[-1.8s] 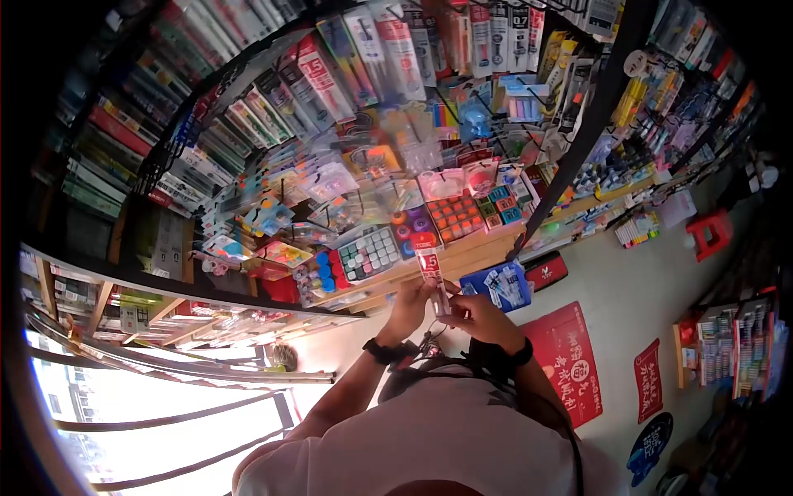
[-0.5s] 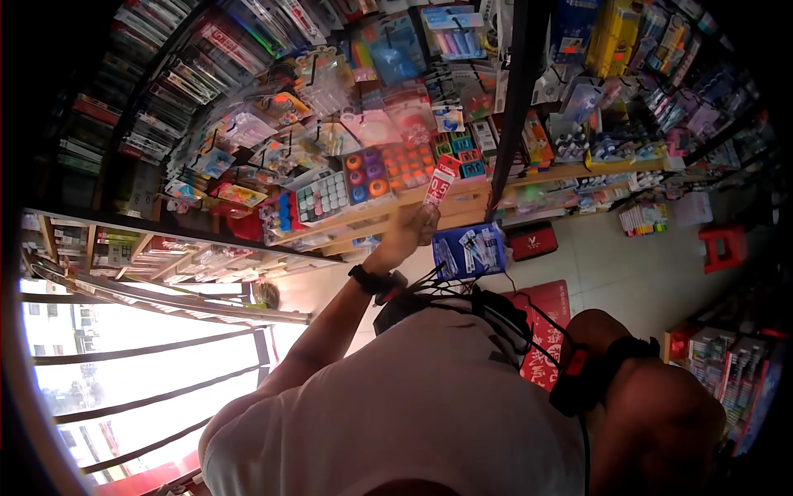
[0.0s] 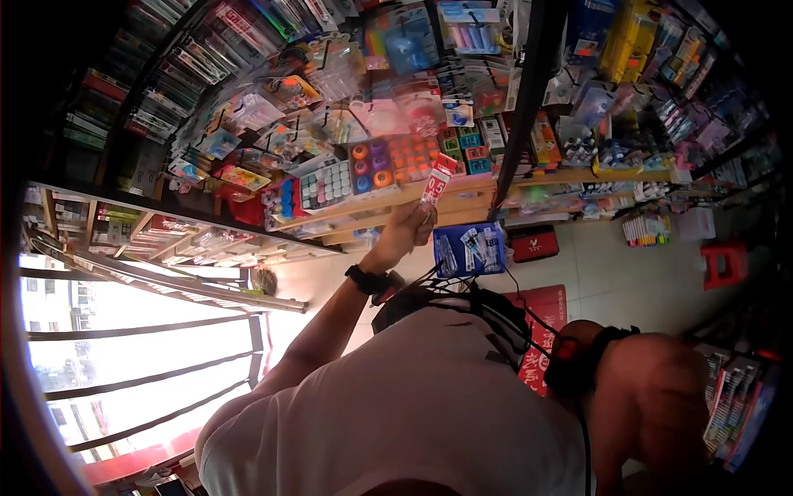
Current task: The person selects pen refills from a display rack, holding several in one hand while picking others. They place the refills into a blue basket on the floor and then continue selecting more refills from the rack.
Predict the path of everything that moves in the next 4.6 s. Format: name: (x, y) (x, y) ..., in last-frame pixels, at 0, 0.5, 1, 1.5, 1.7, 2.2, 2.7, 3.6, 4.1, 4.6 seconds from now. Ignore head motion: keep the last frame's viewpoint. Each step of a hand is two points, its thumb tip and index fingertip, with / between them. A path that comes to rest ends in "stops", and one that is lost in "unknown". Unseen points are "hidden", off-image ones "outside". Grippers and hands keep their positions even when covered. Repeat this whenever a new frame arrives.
red 0.5 pen refill pack: (435, 188) (417, 212) (380, 229) (366, 239) (373, 230) (381, 229) (387, 225) (398, 219) stops
left hand: (427, 201)/(425, 220) (412, 223)/(413, 244) (379, 245)/(385, 265) (366, 252)/(374, 271) (372, 244)/(379, 264) (380, 242)/(388, 264) (385, 238)/(394, 257) (394, 233)/(405, 249) stops
right hand: outside (482, 190)/(485, 169) (431, 137)/(437, 127) (421, 148)/(428, 140) (425, 150)/(428, 146) (435, 146)/(440, 139) (481, 236)/(466, 140) outside/(646, 466) (664, 487)/(677, 474) unknown

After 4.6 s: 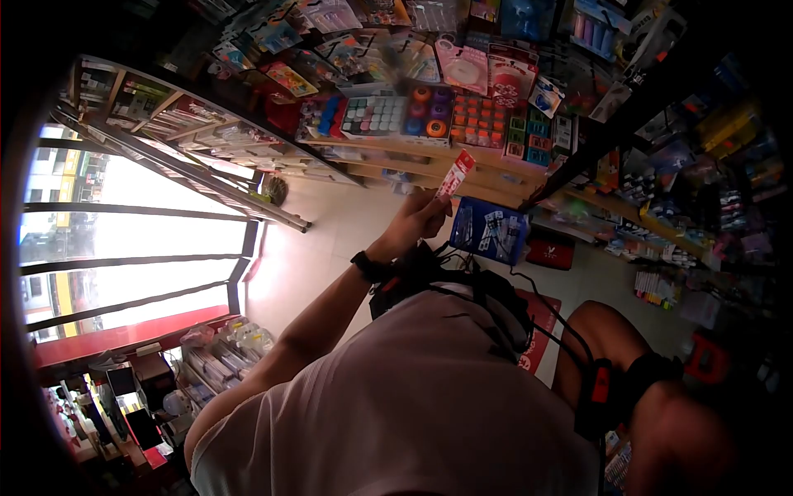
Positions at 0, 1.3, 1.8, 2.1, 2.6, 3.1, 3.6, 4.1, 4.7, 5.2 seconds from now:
red 0.5 pen refill pack: (454, 179) (453, 185) (452, 186) (448, 187) (452, 189) (443, 192) (462, 167) (394, 120) (530, 118) (509, 69)
left hand: (442, 191)/(448, 214) (443, 197)/(445, 218) (441, 199)/(444, 220) (439, 201)/(443, 221) (443, 202)/(446, 222) (443, 202)/(451, 207) (455, 183)/(451, 196) (406, 130)/(396, 153) (515, 136)/(513, 139) (494, 111)/(489, 122)

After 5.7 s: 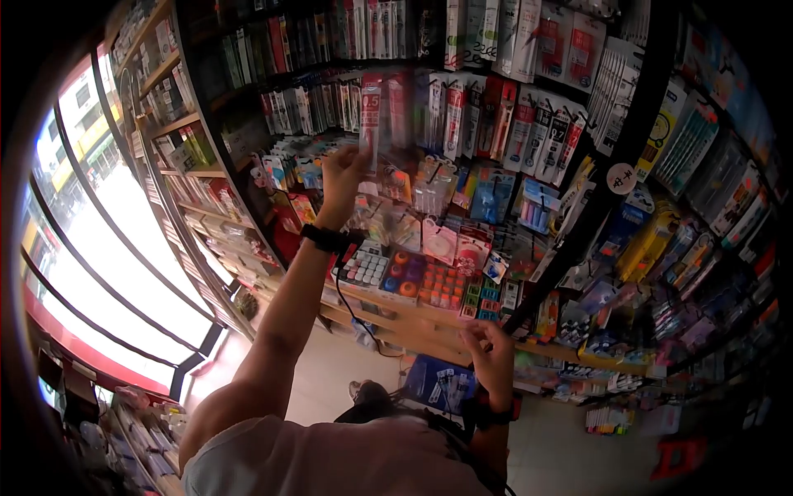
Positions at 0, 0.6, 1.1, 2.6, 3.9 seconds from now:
left hand: (367, 147)/(372, 145) (366, 147)/(372, 151) (369, 145)/(375, 149) (429, 338)/(434, 341) (460, 404)/(457, 401)
right hand: (464, 330)/(468, 324) (462, 329)/(465, 322) (464, 329)/(466, 324) (480, 401)/(479, 401) (425, 464)/(417, 460)

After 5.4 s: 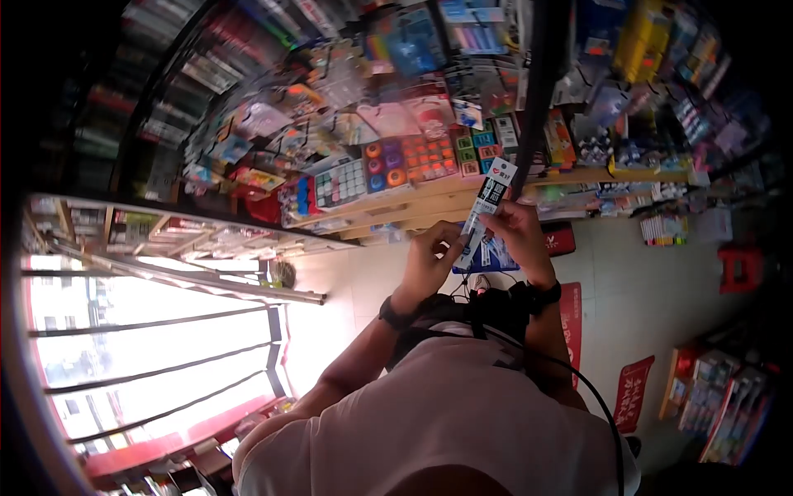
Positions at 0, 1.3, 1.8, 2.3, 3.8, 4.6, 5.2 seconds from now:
black and white pen refill pack: (484, 210) (465, 205) (462, 195) (460, 200) (205, 93) (195, 96) (208, 81)
left hand: (462, 238)/(462, 233) (434, 228)/(455, 236) (448, 228)/(448, 227) (444, 228)/(444, 228) (227, 113)/(238, 119) (217, 115)/(231, 124) (224, 96)/(237, 105)
right hand: (482, 214)/(484, 219) (458, 212)/(459, 207) (458, 204)/(460, 208) (460, 198)/(465, 205) (418, 221)/(418, 216) (409, 232)/(408, 225) (414, 230)/(415, 224)

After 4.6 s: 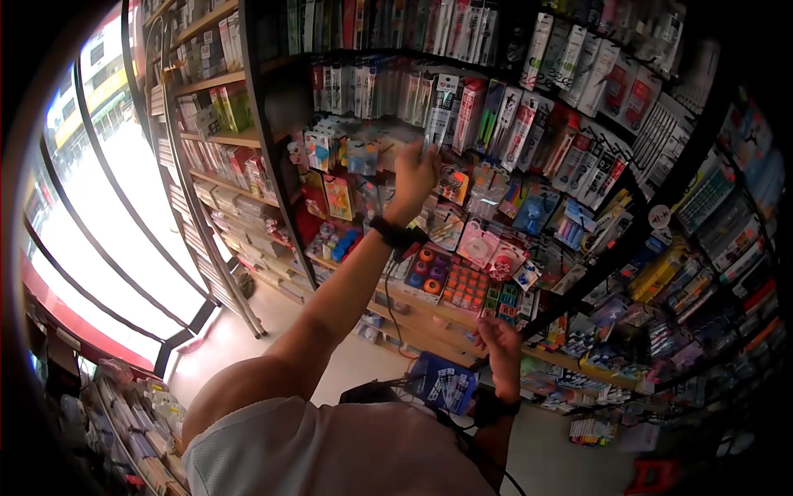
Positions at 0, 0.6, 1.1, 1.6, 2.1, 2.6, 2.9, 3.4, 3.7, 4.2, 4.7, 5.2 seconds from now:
left hand: (435, 143)/(436, 158) (438, 134)/(438, 149) (456, 125)/(452, 130) (440, 171)/(426, 156) (404, 247)/(391, 234) (398, 263)/(387, 250) (398, 268)/(386, 256) (411, 310)/(406, 308) (394, 353)/(384, 351) (371, 392)/(364, 395) (333, 460)/(331, 466) outside
right hand: (483, 322)/(479, 318) (488, 323)/(484, 320) (518, 325)/(516, 318) outside/(593, 491) outside outside/(624, 495) outside/(629, 494) outside/(634, 486) outside/(637, 479) (614, 404)/(641, 364) (456, 351)/(455, 347) (422, 386)/(429, 388)

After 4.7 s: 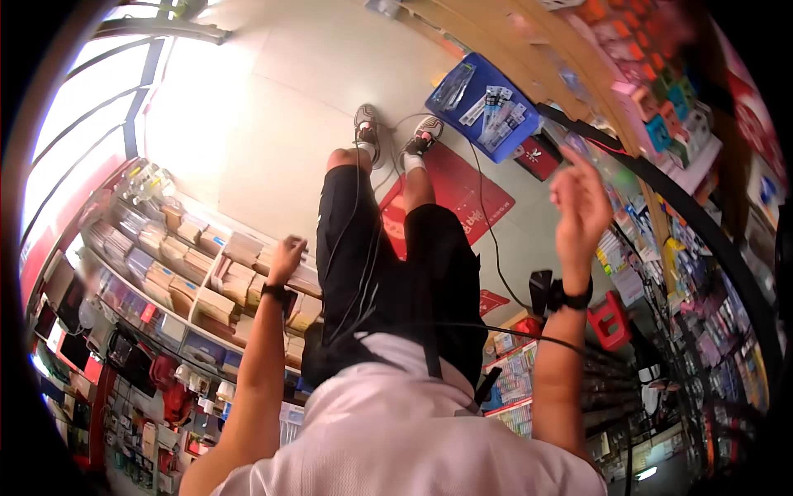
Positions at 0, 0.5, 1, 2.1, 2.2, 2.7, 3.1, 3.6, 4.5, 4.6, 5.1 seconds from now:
bunch of blue translucent refill packs: (455, 86) (455, 86) (456, 88) (644, 488) (654, 431) (655, 389) (689, 373) hidden hidden hidden hidden
left hand: (304, 237)/(304, 242) (324, 284)/(326, 284) (320, 284)/(323, 282) outside outside/(550, 483) (613, 416)/(589, 408) (634, 412)/(613, 379) unknown
right hand: (566, 175)/(566, 150) (457, 108)/(466, 111) (446, 99)/(464, 99) (509, 493)/(557, 468) (546, 433)/(559, 406) (587, 428)/(582, 407) (616, 428)/(616, 402) (47, 222)/(72, 138) unknown

